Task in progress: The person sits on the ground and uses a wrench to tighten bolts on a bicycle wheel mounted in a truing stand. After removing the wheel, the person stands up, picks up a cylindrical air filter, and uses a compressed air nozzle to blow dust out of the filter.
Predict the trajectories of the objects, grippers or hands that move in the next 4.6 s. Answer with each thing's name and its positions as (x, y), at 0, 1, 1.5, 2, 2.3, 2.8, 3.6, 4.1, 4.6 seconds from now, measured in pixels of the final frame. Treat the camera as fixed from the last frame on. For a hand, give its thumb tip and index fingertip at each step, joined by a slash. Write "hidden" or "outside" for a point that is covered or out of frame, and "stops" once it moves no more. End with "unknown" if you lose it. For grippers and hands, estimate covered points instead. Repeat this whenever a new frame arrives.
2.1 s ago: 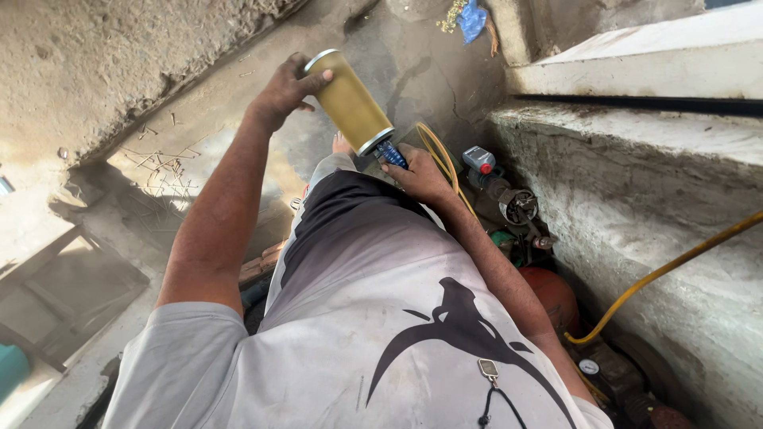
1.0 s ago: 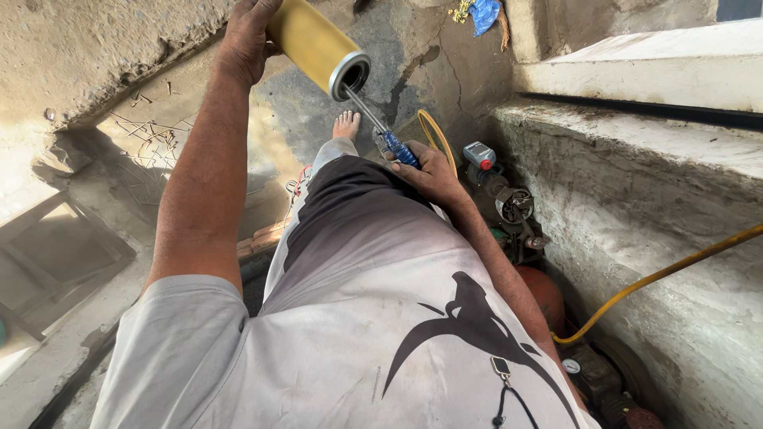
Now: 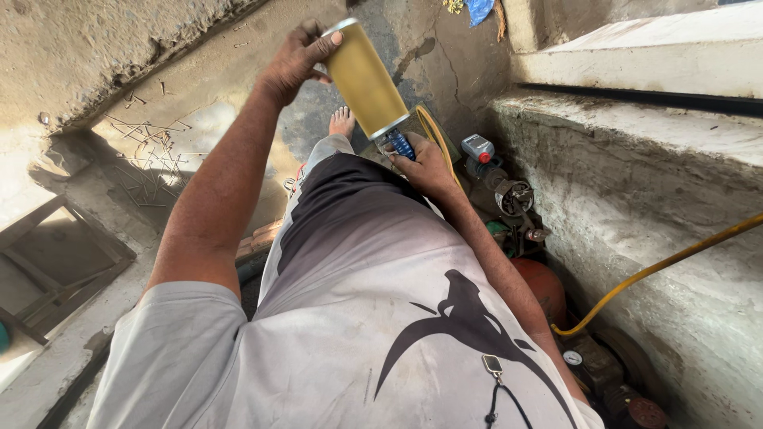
yellow cylindrical air filter: (364, 79) (319, 44) (304, 41) (304, 41) (306, 40) (363, 69) (344, 15) (399, 54) (405, 58)
blue compressed air nozzle: (402, 144) (391, 141) (391, 142) (391, 142) (393, 142) (400, 136) (477, 104) (489, 112) (478, 125)
left hand: (343, 35)/(335, 35) (296, 7)/outside outside outside outside (336, 16)/(333, 15) outside (418, 26)/outside (412, 5)/outside
right hand: (392, 156)/(392, 151) (388, 162)/(391, 154) (387, 164)/(389, 156) (387, 163)/(389, 153) (388, 162)/(388, 153) (392, 152)/(393, 150) (459, 112)/(477, 114) (466, 122)/(472, 130) (461, 125)/(470, 131)

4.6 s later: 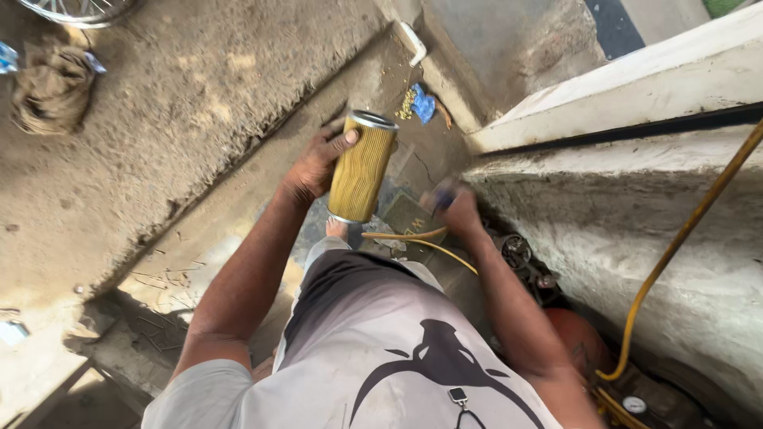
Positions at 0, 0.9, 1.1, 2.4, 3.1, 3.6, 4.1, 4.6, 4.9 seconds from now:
blue compressed air nozzle: (441, 199) (427, 223) (427, 223) (421, 226) (424, 219) (436, 207) (442, 195) (436, 206) (433, 198)
left hand: (354, 135)/(369, 123) (371, 163)/(374, 135) (368, 158)/(373, 133) (352, 142)/(367, 120) (360, 161)/(365, 126) (354, 155)/(357, 123) (361, 160)/(365, 124) (362, 169)/(368, 133) (351, 163)/(364, 130)
right hand: (427, 203)/(437, 206) (423, 218)/(421, 212) (431, 221)/(426, 212) (426, 223)/(423, 217) (418, 216)/(423, 214) (424, 208)/(427, 200) (432, 209)/(429, 197) (421, 220)/(419, 209) (418, 211)/(419, 203)

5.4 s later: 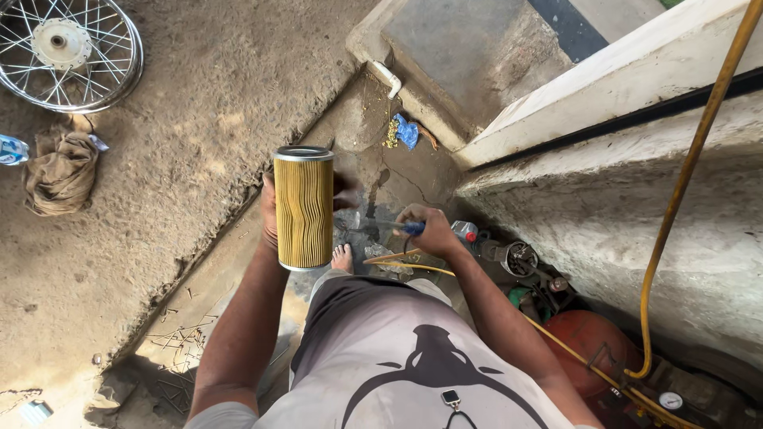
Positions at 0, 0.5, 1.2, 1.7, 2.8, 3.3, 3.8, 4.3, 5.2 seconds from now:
yellow cylindrical air filter: (304, 209) (335, 211) (327, 206) (302, 218) (410, 223) (428, 214) (374, 251) (388, 249) (370, 233)
blue compressed air nozzle: (410, 226) (419, 228) (398, 264) (390, 257) (453, 248) (442, 250) (428, 276) (442, 275) (446, 271)
left hand: (263, 177)/(336, 160) (324, 191)/(337, 174) (304, 178)/(344, 161) (266, 154)/(339, 164) (405, 181)/(404, 159) (419, 206)/(395, 182) (359, 225)/(327, 236) (374, 229)/(350, 232) (351, 203)/(338, 210)
right hand: (400, 244)/(395, 236) (409, 243)/(404, 234) (401, 253)/(398, 244) (391, 250)/(388, 243) (456, 252)/(451, 246) (436, 261)/(441, 263) (431, 288)/(429, 275) (445, 287)/(443, 274) (448, 284)/(445, 270)

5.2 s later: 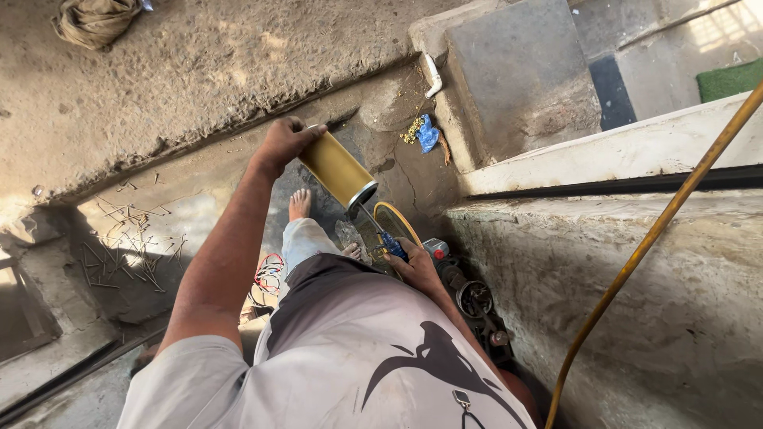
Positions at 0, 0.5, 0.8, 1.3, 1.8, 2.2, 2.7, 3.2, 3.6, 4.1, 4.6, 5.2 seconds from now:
yellow cylindrical air filter: (335, 168) (346, 165) (306, 99) (262, 59) (300, 111) (296, 83) (333, 139) (358, 175) (374, 207) (352, 141) (341, 151) (327, 126)
blue compressed air nozzle: (391, 244) (379, 214) (357, 187) (330, 162) (337, 170) (347, 169) (368, 204) (389, 255) (389, 262) (380, 230) (358, 211) (343, 190)
left hand: (329, 127)/(316, 134) (336, 143)/(322, 136) (292, 82)/(284, 70) (240, 25)/(240, 33) (283, 87)/(282, 89) (276, 56)/(273, 61) (318, 97)/(316, 112) (350, 160)/(340, 149) (371, 181)/(359, 177) (348, 111)/(339, 106) (336, 119)/(328, 117) (314, 95)/(313, 94)
right hand: (386, 256)/(391, 245) (369, 221)/(376, 224) (349, 198)/(358, 201) (319, 172)/(326, 174) (330, 176)/(332, 174) (341, 181)/(349, 174) (363, 214)/(372, 216) (381, 269)/(385, 268) (380, 272)/(383, 270) (372, 244)/(374, 239) (345, 218)/(350, 220) (330, 198)/(336, 202)

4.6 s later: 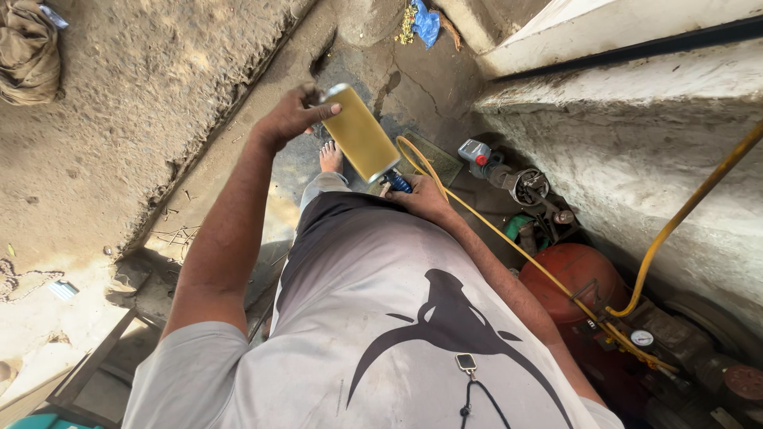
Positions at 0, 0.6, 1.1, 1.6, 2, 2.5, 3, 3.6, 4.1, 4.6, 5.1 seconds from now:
yellow cylindrical air filter: (359, 133) (333, 113) (296, 69) (322, 103) (284, 64) (294, 79) (324, 96) (320, 102) (302, 84) (282, 75) (270, 72)
blue compressed air nozzle: (398, 181) (375, 168) (373, 162) (373, 163) (373, 161) (374, 160) (378, 161) (373, 162) stops
left hand: (340, 105)/(326, 97) (305, 89)/(298, 78) (276, 51)/(264, 39) (298, 79)/(294, 67) (257, 32)/(252, 23) (263, 45)/(264, 51) (298, 77)/(294, 64) (286, 76)/(287, 70) (281, 58)/(275, 46) (243, 28)/(255, 26) (224, 26)/(240, 32)
right hand: (389, 196)/(394, 192) (367, 183)/(373, 182) (366, 180)/(372, 176) (367, 180)/(372, 174) (368, 179)/(372, 174) (369, 177)/(373, 174) (373, 178)/(375, 172) (369, 178)/(371, 176) stops

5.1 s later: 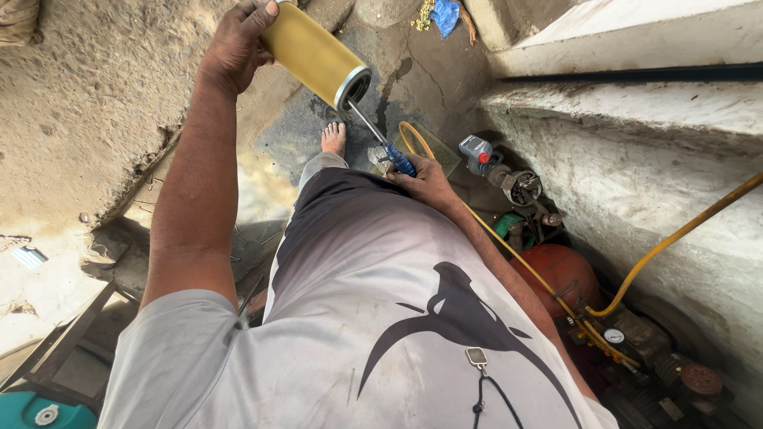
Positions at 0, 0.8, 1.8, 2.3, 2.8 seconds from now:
yellow cylindrical air filter: (314, 56) (366, 102) (360, 63) (366, 62) (391, 79)
blue compressed air nozzle: (397, 158) (397, 160) (455, 116) (464, 101) (484, 92)
left hand: (278, 2)/(283, 7) (344, 51)/(339, 54) (383, 45)/outside (359, 26)/(373, 15) (398, 62)/(392, 28)
right hand: (391, 176)/(394, 172) (389, 175)/(389, 167) (436, 122)/(448, 125) (434, 121)/(450, 115) (453, 113)/(466, 112)

